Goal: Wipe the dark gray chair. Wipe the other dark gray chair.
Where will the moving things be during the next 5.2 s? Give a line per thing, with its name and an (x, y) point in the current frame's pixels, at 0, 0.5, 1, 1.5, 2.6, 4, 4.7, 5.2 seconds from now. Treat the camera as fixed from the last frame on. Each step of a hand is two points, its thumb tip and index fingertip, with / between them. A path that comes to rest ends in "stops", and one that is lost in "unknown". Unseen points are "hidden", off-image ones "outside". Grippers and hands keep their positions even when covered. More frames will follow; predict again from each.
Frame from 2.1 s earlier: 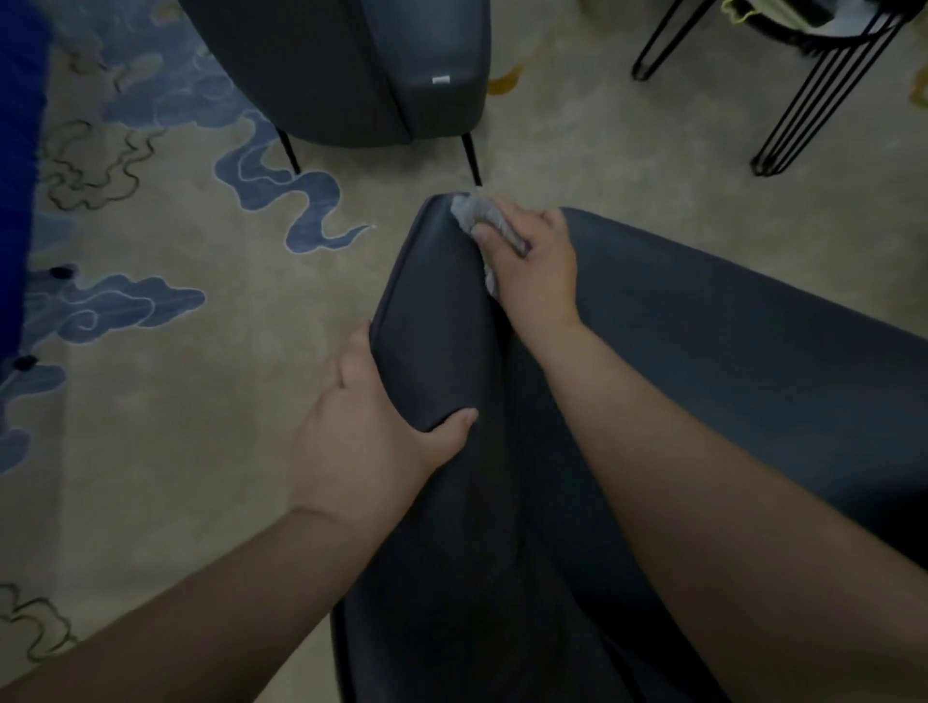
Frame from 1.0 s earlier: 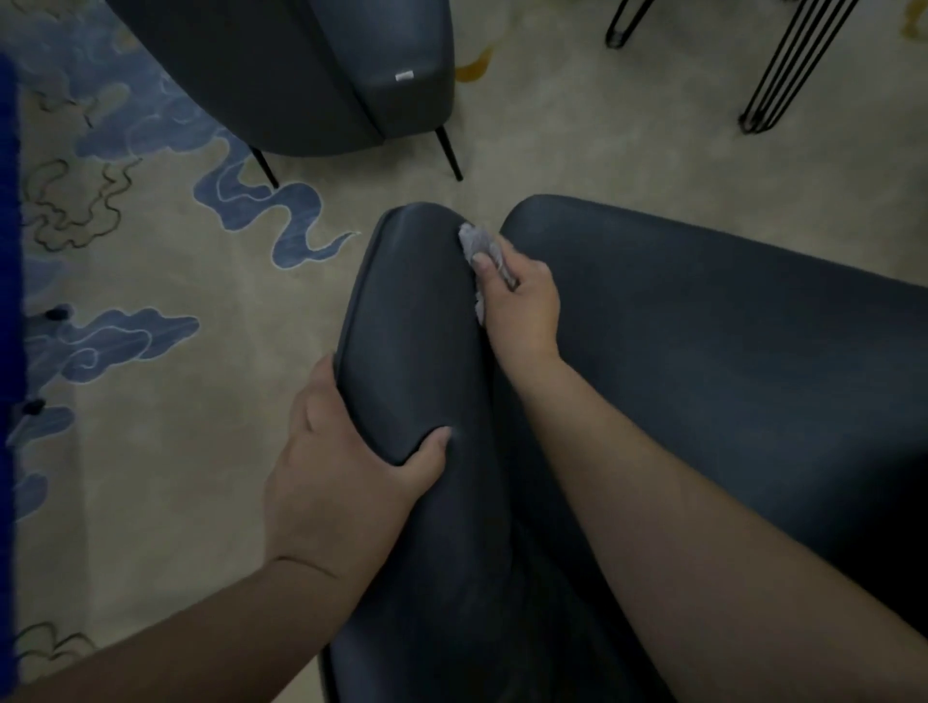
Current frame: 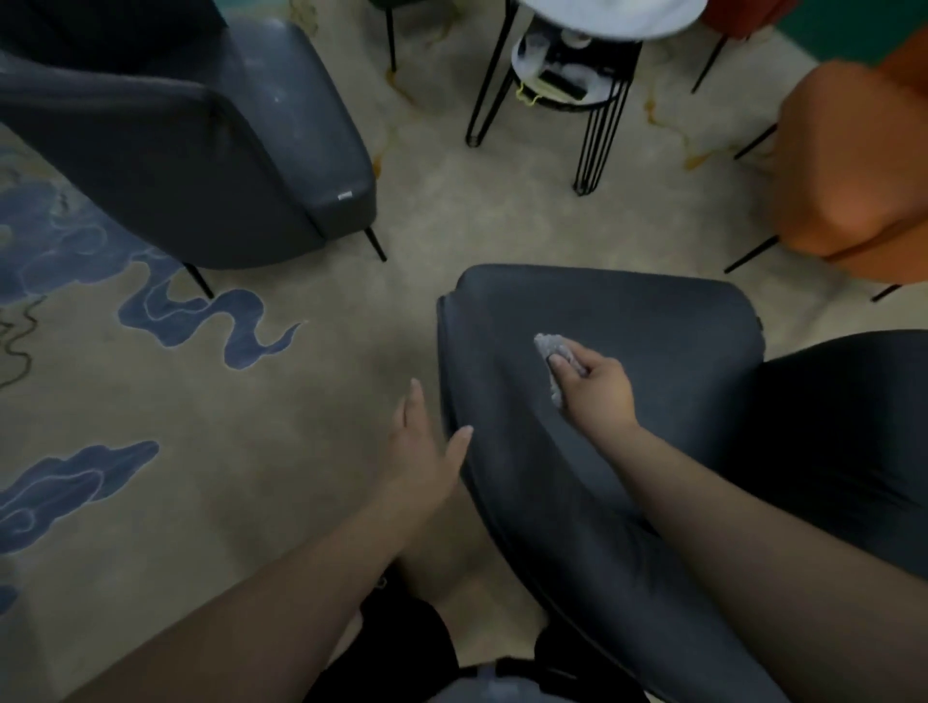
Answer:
small gray cloth: (555, 355) (409, 267) (385, 119) outside outside (252, 98) (303, 131) (250, 144)
left hand: (466, 423)/(409, 375) (218, 339)/(187, 278) (219, 180)/(198, 134) (207, 47)/(190, 7) outside (303, 131)/(277, 152) (325, 143)/(292, 161) (321, 143)/(289, 163)
right hand: (553, 360)/(552, 345) (402, 267)/(414, 247) (380, 111)/(389, 103) outside outside (250, 94)/(236, 102) (307, 125)/(305, 139) (256, 142)/(243, 147)

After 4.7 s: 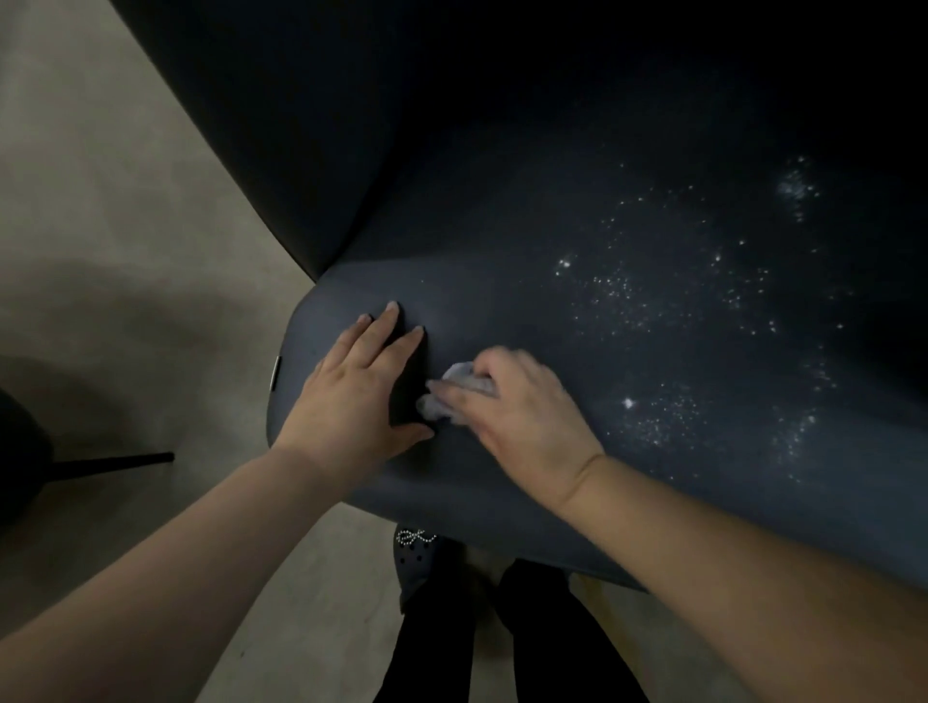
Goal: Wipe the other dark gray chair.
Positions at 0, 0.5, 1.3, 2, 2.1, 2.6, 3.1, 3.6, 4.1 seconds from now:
small gray cloth: (458, 388) (519, 260) (602, 213) (661, 84) (582, 119) (523, 123) (662, 120) (785, 128) (755, 204)
left hand: (430, 429)/(417, 320) (427, 416)/(397, 302) (503, 345)/(465, 231) (540, 264)/(494, 140) (540, 265)/(494, 141) (543, 263)/(494, 140) (586, 251)/(561, 141) (662, 226)/(656, 136) (681, 237)/(682, 152)
right hand: (458, 409)/(435, 379) (520, 279)/(511, 238) (614, 222)/(621, 216) (665, 86)/(683, 93) (605, 124)/(611, 136) (526, 139)/(524, 149) (670, 124)/(658, 111) (780, 146)/(775, 132) (756, 221)/(750, 228)

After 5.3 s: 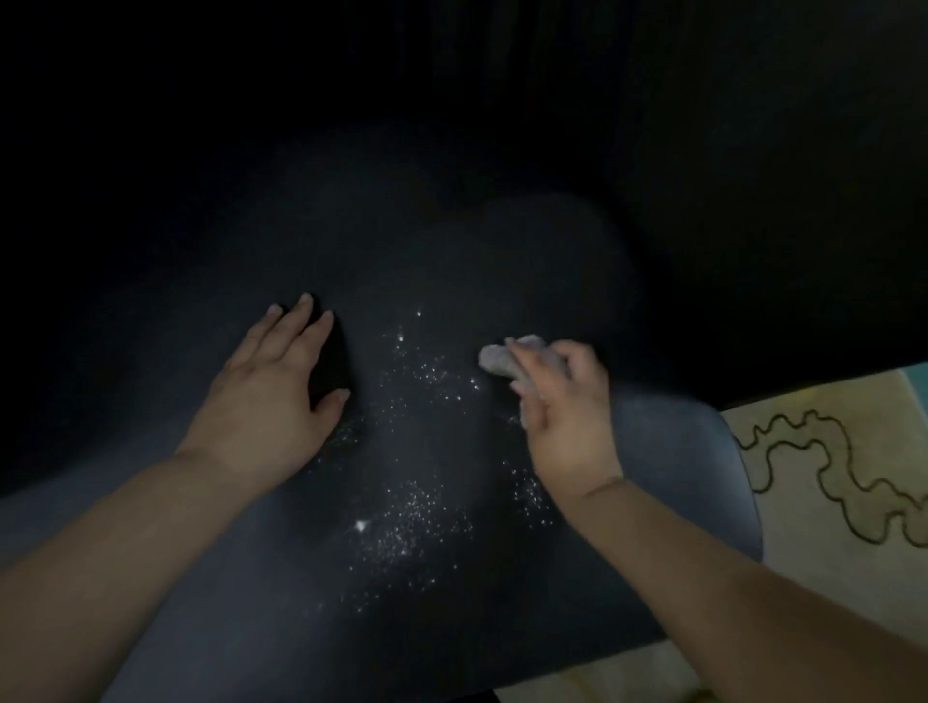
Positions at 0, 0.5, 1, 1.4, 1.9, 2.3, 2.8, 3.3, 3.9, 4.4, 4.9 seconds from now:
small gray cloth: (513, 358) (490, 427) (494, 462) (441, 412) (456, 286) (377, 411) (405, 455) (421, 478) (314, 497) (337, 477) (336, 534)
left hand: (348, 388)/(325, 301) (321, 437)/(303, 345) (319, 446)/(301, 355) (308, 459)/(291, 364) (292, 450)/(260, 354) (290, 454)/(256, 359) (255, 519)/(222, 422) (237, 592)/(219, 482) (234, 596)/(217, 486) (224, 597)/(206, 488) (181, 632)/(157, 526)
right hand: (533, 393)/(510, 339) (509, 450)/(494, 399) (503, 496)/(506, 439) (457, 436)/(446, 383) (470, 309)/(467, 260) (402, 416)/(368, 392) (438, 474)/(400, 435) (413, 491)/(424, 446) (323, 517)/(328, 463) (347, 493)/(338, 453) (325, 554)/(348, 496)

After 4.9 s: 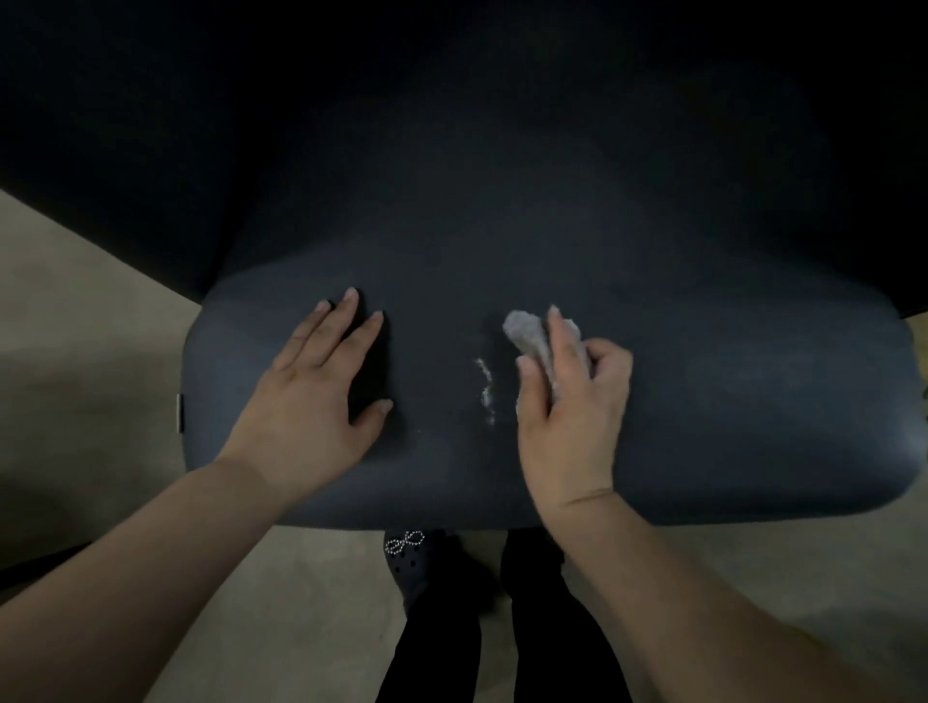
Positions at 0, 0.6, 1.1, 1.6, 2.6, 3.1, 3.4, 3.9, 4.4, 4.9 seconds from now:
small gray cloth: (535, 339) (457, 344) (515, 298) (460, 353) (429, 406) (637, 398) (539, 332) (742, 215) hidden hidden
left hand: (386, 406)/(375, 311) (390, 403)/(372, 311) (377, 402)/(359, 312) (398, 467)/(370, 329) (370, 493)/(367, 361) (416, 479)/(419, 346) (456, 449)/(454, 319) (470, 300)/(454, 160) unknown
right hand: (523, 355)/(550, 307) (452, 365)/(445, 317) (507, 312)/(515, 264) (451, 379)/(450, 325) (422, 434)/(444, 396) (630, 412)/(652, 382) (536, 360)/(540, 305) (755, 235)/(773, 160) unknown

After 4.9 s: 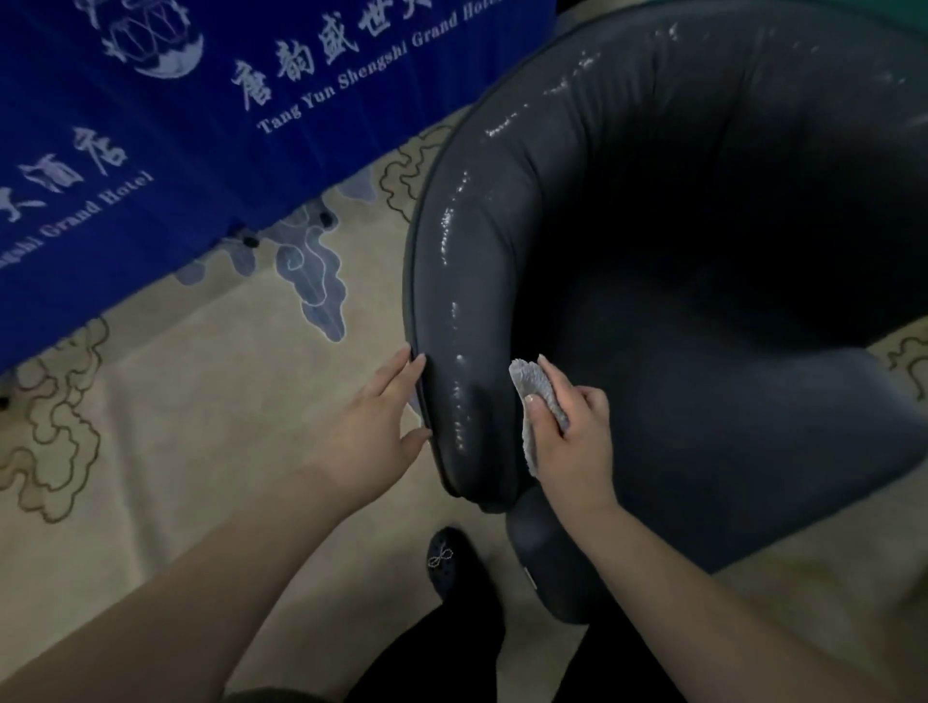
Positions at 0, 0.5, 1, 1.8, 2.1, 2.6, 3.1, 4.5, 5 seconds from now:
small gray cloth: (534, 393) (442, 394) (463, 351) (453, 291) (462, 195) (481, 166) (478, 158) (480, 152) (459, 189)
left hand: (427, 426)/(416, 351) (414, 393)/(410, 329) (412, 316)/(429, 248) (417, 268)/(409, 178) (422, 258)/(412, 161) (430, 243)/(433, 143) (440, 213)/(453, 118) (447, 134)/(455, 67) (456, 160)/(488, 101)
right hand: (537, 399)/(543, 357) (447, 407)/(455, 358) (462, 360)/(480, 324) (447, 308)/(454, 256) (461, 207)/(463, 164) (475, 185)/(474, 144) (473, 165)/(473, 144) (456, 133)/(496, 144) (447, 179)/(477, 177)

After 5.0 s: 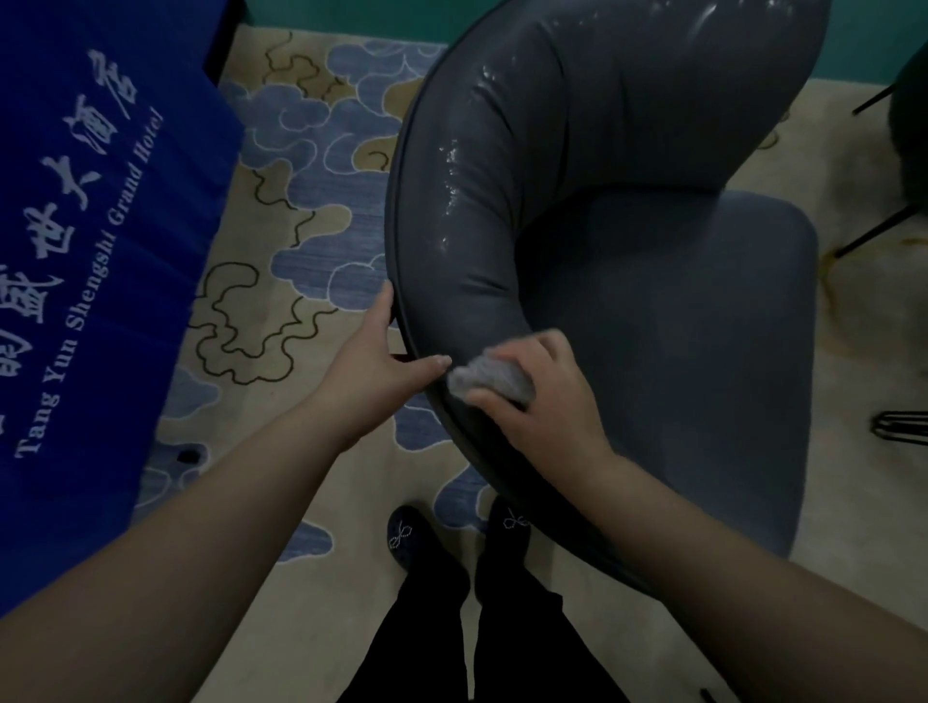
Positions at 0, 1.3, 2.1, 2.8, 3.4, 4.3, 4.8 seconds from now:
small gray cloth: (489, 380) (465, 273) (464, 120) (473, 132) (513, 31) (560, 36) (630, 17)
left hand: (450, 353)/(408, 267) (418, 271)/(397, 178) (425, 213)/(400, 108) (448, 160)/(427, 73) (471, 86)/(477, 13) (522, 38)/outside (590, 11)/outside
right hand: (471, 383)/(487, 351) (439, 279)/(451, 262) (443, 115)/(460, 112) (453, 131)/(466, 128) (500, 17)/(518, 33) (546, 22)/(557, 27) (623, 3)/(635, 8)

